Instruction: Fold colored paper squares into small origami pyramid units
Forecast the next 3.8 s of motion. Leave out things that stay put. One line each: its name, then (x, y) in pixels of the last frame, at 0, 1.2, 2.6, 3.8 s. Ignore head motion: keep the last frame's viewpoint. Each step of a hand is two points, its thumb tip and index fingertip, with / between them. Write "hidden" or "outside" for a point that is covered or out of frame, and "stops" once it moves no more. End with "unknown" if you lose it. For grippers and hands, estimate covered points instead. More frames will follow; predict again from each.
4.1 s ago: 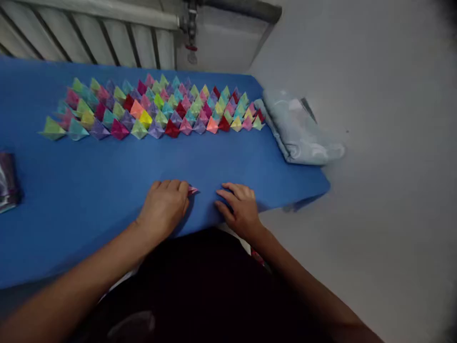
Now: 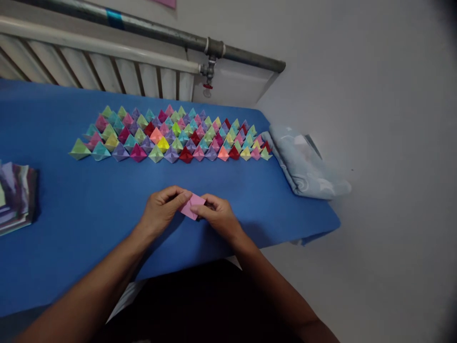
pink folded origami paper: (193, 206) (191, 206) (197, 222) (199, 227)
left hand: (192, 193)/(191, 200) (193, 195)/(188, 199) (192, 223)/(198, 217) (194, 233)/(200, 223)
right hand: (189, 206)/(194, 209) (191, 213)/(195, 205) (200, 240)/(194, 223) (203, 240)/(196, 225)

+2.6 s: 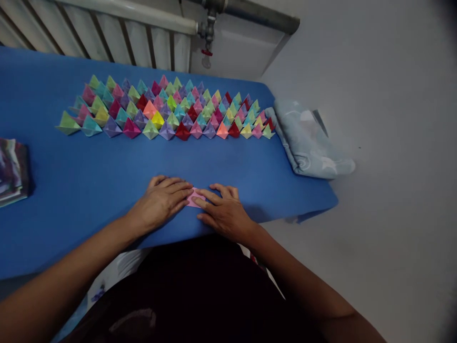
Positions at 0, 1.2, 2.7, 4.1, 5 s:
left hand: (189, 199)/(196, 194) (191, 208)/(197, 200) (187, 207)/(191, 207) (192, 201)/(196, 195) (187, 200)/(189, 198)
right hand: (198, 215)/(192, 200) (200, 215)/(193, 201) (197, 209)/(192, 203) (200, 197)/(200, 202) (201, 197)/(197, 194)

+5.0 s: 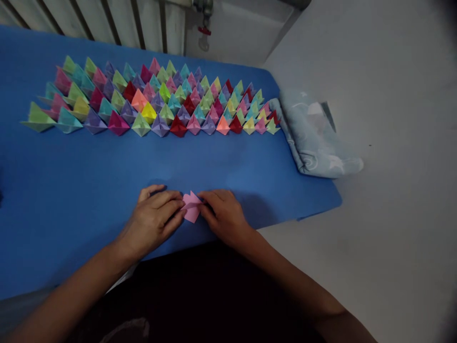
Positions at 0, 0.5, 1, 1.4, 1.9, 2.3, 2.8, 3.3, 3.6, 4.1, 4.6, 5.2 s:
left hand: (184, 208)/(186, 205) (183, 209)/(188, 206) (185, 209)/(189, 211) (188, 208)/(193, 199) (187, 198)/(192, 191) (188, 195)/(193, 185) (186, 202)/(192, 199) (179, 206)/(190, 199) (178, 206)/(192, 203) (183, 206)/(194, 201) (186, 208)/(190, 201) (181, 208)/(191, 200)

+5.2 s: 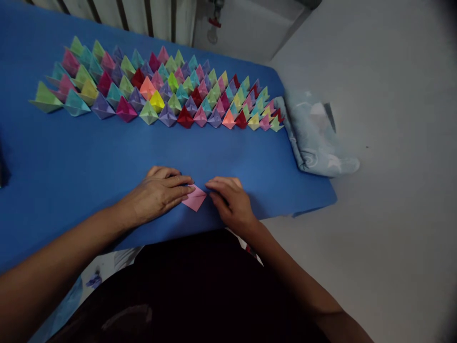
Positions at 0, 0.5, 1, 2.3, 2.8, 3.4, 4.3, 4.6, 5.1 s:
pink folded origami paper: (195, 197) (191, 196) (195, 199) (200, 186) (196, 189) (192, 196) stops
left hand: (187, 195)/(196, 190) (169, 179)/(178, 170) (192, 213)/(200, 192) (194, 187)/(184, 179) (192, 186)/(190, 190) (185, 200)/(189, 196) (188, 200)/(199, 194) (189, 199)/(197, 194) (191, 197)/(202, 196)
right hand: (211, 192)/(201, 185) (203, 209)/(196, 195) (206, 212)/(198, 197) (196, 192)/(193, 186) (200, 188)/(196, 189) (200, 202)/(192, 192) (204, 199)/(196, 196) stops

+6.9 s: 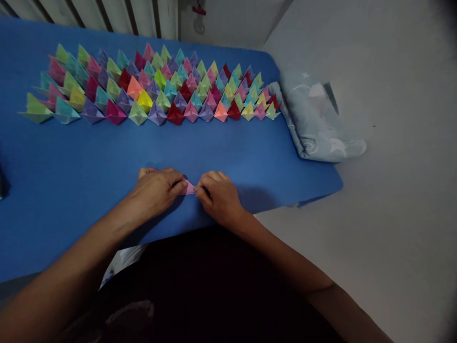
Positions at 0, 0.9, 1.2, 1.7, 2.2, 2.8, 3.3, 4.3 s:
left hand: (187, 181)/(180, 191) (182, 187)/(184, 184) (174, 202)/(186, 191) (173, 205)/(187, 193) (161, 210)/(178, 196) (170, 203)/(183, 199) (184, 195)/(192, 194) (189, 187)/(191, 187)
right hand: (198, 184)/(199, 194) (196, 184)/(199, 189) (196, 184)/(198, 189) (195, 203)/(186, 195) (197, 204)/(189, 194) (199, 203)/(191, 194) (200, 204)/(190, 195) (209, 196)/(200, 189)

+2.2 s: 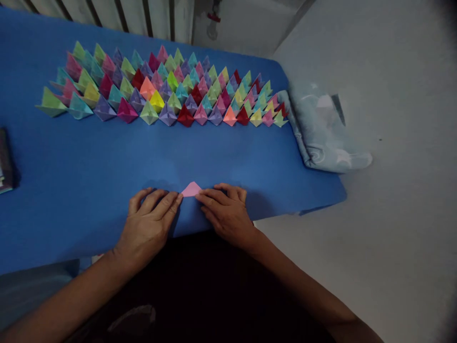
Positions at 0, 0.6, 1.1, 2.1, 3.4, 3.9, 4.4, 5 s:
pink folded origami paper: (191, 191) (193, 189) (198, 191) (202, 187) (184, 129) (182, 137) (181, 134) (176, 132)
left hand: (167, 210)/(184, 197) (177, 204)/(190, 200) (191, 197)/(198, 196) (196, 189)/(197, 189) (189, 128)/(190, 126) (185, 143)/(187, 132) (181, 137)/(188, 135) (173, 131)/(179, 127)
right hand: (203, 206)/(195, 196) (205, 206)/(197, 196) (205, 207)/(196, 196) (215, 199)/(207, 192) (188, 127)/(178, 117) (188, 137)/(176, 122) (185, 136)/(175, 123) (181, 133)/(175, 128)

